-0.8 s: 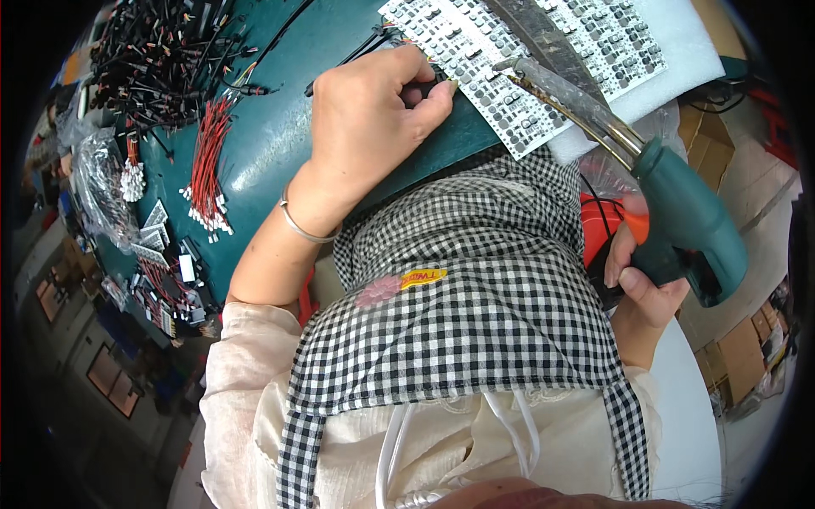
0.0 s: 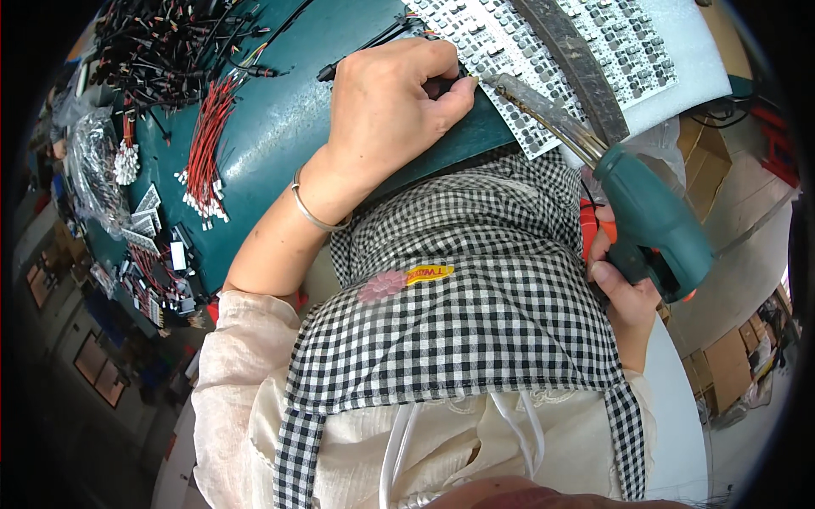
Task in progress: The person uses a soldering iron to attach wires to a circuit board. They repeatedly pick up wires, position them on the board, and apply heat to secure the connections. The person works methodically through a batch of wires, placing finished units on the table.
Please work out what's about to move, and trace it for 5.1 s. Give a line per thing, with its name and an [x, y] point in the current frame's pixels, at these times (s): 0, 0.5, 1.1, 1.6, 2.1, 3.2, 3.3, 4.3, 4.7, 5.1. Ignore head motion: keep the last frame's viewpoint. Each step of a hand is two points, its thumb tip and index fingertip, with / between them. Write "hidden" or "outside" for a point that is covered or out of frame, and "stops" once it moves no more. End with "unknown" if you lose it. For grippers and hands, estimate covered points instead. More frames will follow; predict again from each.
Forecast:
green soldering gun with orange trigger: [641, 207] [635, 209] [675, 206] [700, 196] [700, 187] [694, 180] [695, 175] [658, 115] [664, 113] [662, 107]
short black connector cable: [441, 87] [439, 86] [440, 86] [407, 86] stops
short black connector cable: hidden hidden hidden hidden [248, 61] [339, 77] [361, 84] [522, 169] [528, 164] [527, 164]
left hand: [465, 81]/[447, 77] [464, 79]/[446, 75] [467, 78]/[449, 74] [426, 90]/[423, 74] [263, 70]/[262, 58] [329, 72]/[349, 55] [356, 78]/[380, 66] [531, 156]/[535, 166] [532, 177]/[535, 153] [532, 177]/[535, 153]
right hand: [591, 266]/[607, 227] [581, 258]/[591, 244] [613, 263]/[630, 184] [639, 261]/[655, 173] [640, 254]/[657, 167] [622, 243]/[647, 155] [619, 238]/[647, 151] [552, 184]/[586, 106] [556, 184]/[596, 109] [554, 184]/[592, 108]

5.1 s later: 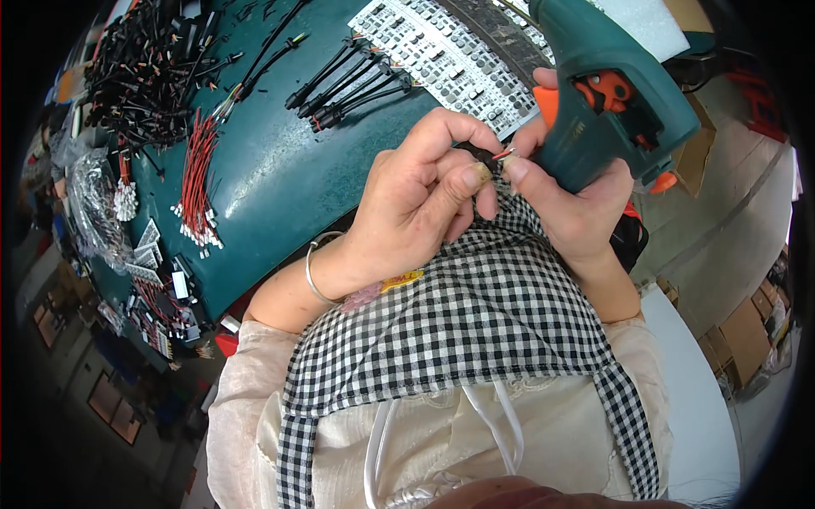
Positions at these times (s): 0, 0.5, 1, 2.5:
green soldering gun with orange trigger: [604, 71] [614, 74] [609, 85] [621, 107]
left hand: [482, 165]/[486, 144] [473, 155]/[483, 140] [476, 159]/[480, 136] [476, 168]/[469, 139]
right hand: [511, 170]/[535, 90] [526, 150]/[549, 74] [513, 166]/[539, 86] [517, 169]/[543, 89]

